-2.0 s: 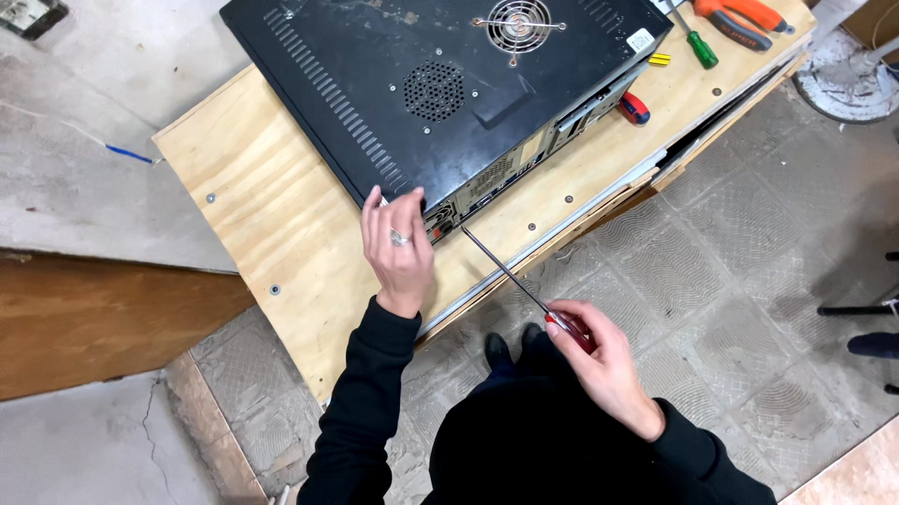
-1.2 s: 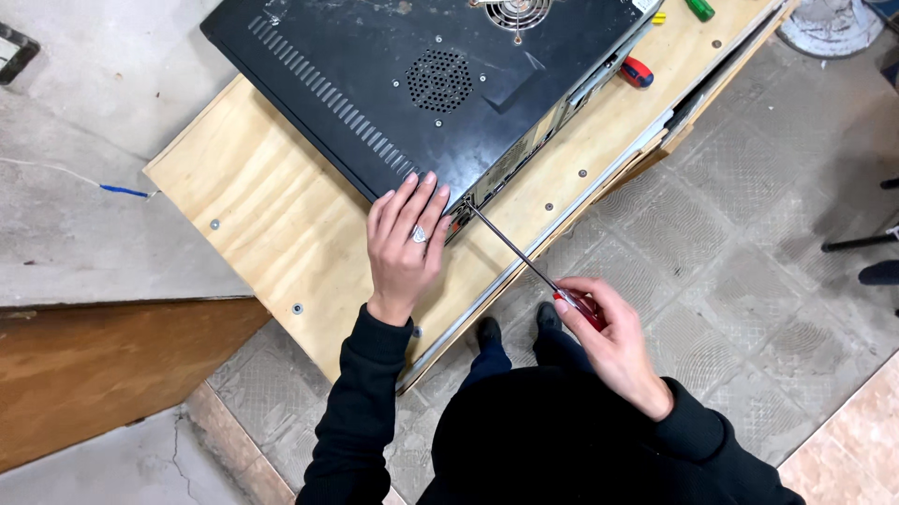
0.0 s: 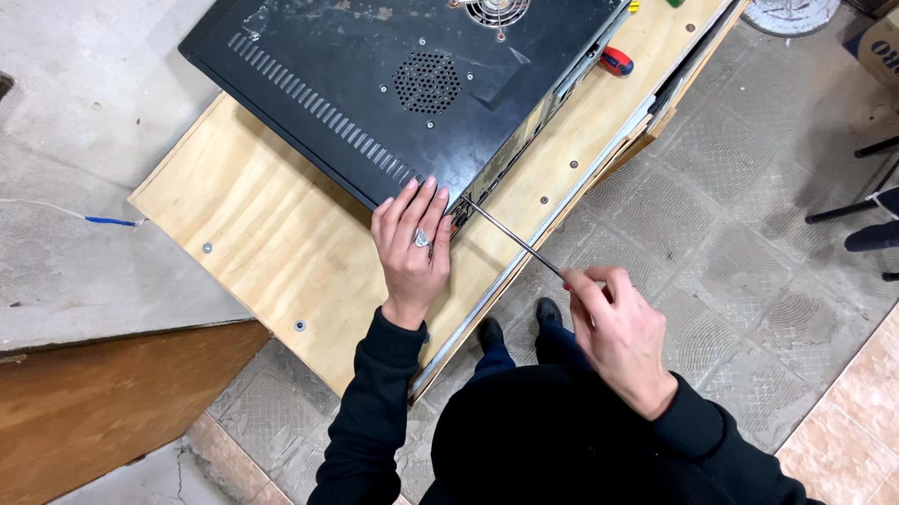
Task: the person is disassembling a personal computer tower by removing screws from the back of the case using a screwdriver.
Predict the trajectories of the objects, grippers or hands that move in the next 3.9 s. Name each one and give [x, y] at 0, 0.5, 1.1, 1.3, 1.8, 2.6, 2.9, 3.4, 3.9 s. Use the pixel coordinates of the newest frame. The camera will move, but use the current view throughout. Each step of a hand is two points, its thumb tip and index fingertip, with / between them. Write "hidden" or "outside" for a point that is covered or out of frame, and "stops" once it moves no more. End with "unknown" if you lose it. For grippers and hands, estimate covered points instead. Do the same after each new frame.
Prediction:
long screwdriver with translucent red handle: [545, 262] [549, 255] [545, 260] [549, 260] [549, 256] [552, 264] [550, 258] [552, 244] [565, 242]
left hand: [450, 215]/[448, 191] [450, 215]/[447, 192] [447, 213]/[451, 195] [446, 214]/[451, 197] [447, 215]/[452, 197] [448, 215]/[454, 197] [449, 214]/[453, 197] [449, 213]/[454, 193] [457, 201]/[467, 199]
right hand: [576, 292]/[564, 270] [566, 282]/[579, 263] [569, 288]/[572, 278] [571, 286]/[578, 279] [585, 284]/[580, 271] [571, 294]/[579, 284] [573, 287]/[577, 265] [591, 261]/[582, 259] [595, 257]/[595, 256]

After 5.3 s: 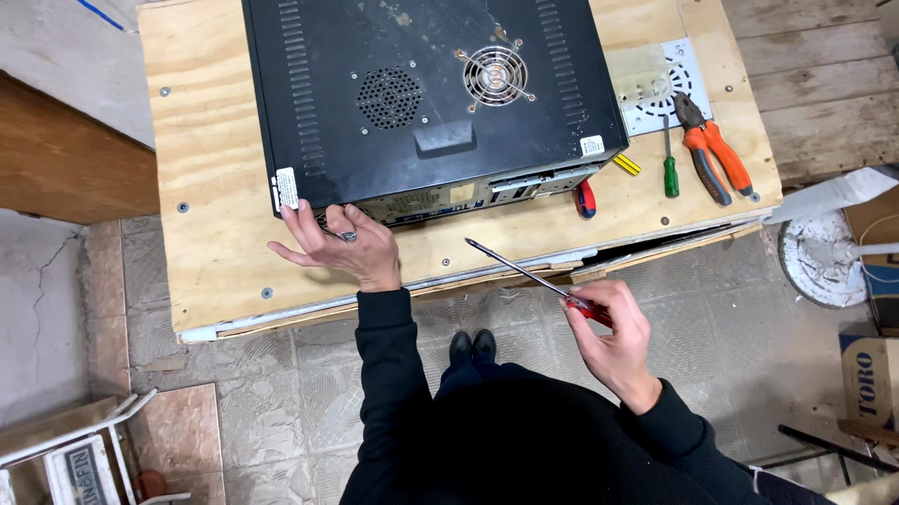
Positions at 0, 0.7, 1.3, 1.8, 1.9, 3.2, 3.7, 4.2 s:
long screwdriver with translucent red handle: [548, 285] [613, 252] [678, 174] [656, 161] [656, 160] [641, 185] stops
screwdriver with red and navy handle: [583, 194] [583, 194] [583, 194] [583, 194] [583, 194] [477, 291] [376, 272] [378, 275]
left hand: [349, 210]/[343, 213] [347, 208]/[349, 215] [338, 208]/[340, 215] [349, 205]/[349, 215] [348, 206]/[349, 215] [320, 206]/[322, 182] stops
right hand: [566, 298]/[574, 293] [615, 277]/[620, 259] [682, 223]/[683, 195] [649, 200]/[646, 184] [645, 198]/[645, 184] [483, 313]/[493, 289] [380, 291]/[391, 274] [381, 295]/[394, 280]

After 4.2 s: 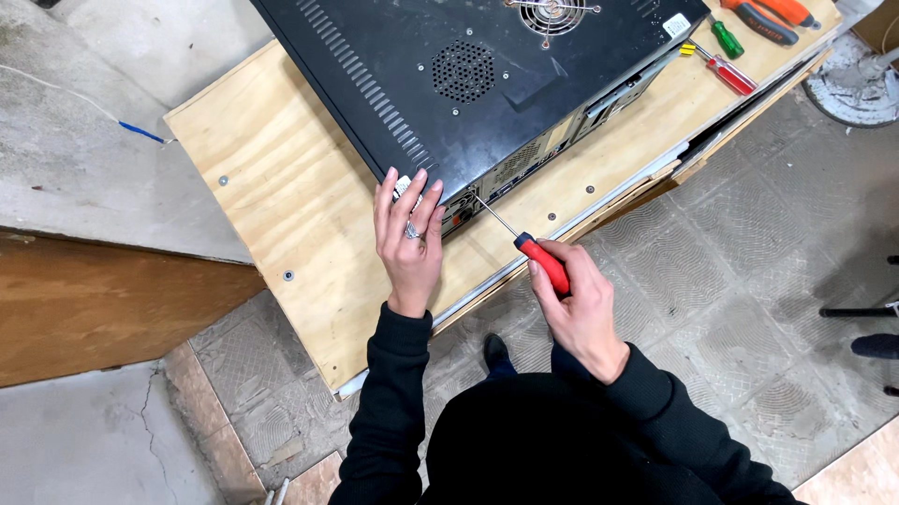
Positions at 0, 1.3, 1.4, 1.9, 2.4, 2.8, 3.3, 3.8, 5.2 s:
screwdriver with red and navy handle: [530, 245] [526, 249] [526, 249] [526, 245] [528, 238] [529, 234] [536, 228] [521, 245] [684, 97]
left hand: [443, 205]/[440, 185] [444, 206]/[442, 185] [443, 205]/[442, 185] [443, 205]/[442, 185] [443, 203]/[441, 185] [442, 201]/[445, 182] [464, 192]/[470, 188] [465, 190]/[461, 180] [466, 198]/[459, 203]
right hand: [534, 266]/[539, 247] [530, 267]/[537, 249] [530, 268]/[536, 250] [531, 264]/[536, 243] [528, 253]/[536, 239] [534, 250]/[538, 229] [542, 241]/[541, 221] [525, 264]/[529, 238] [685, 116]/[690, 92]

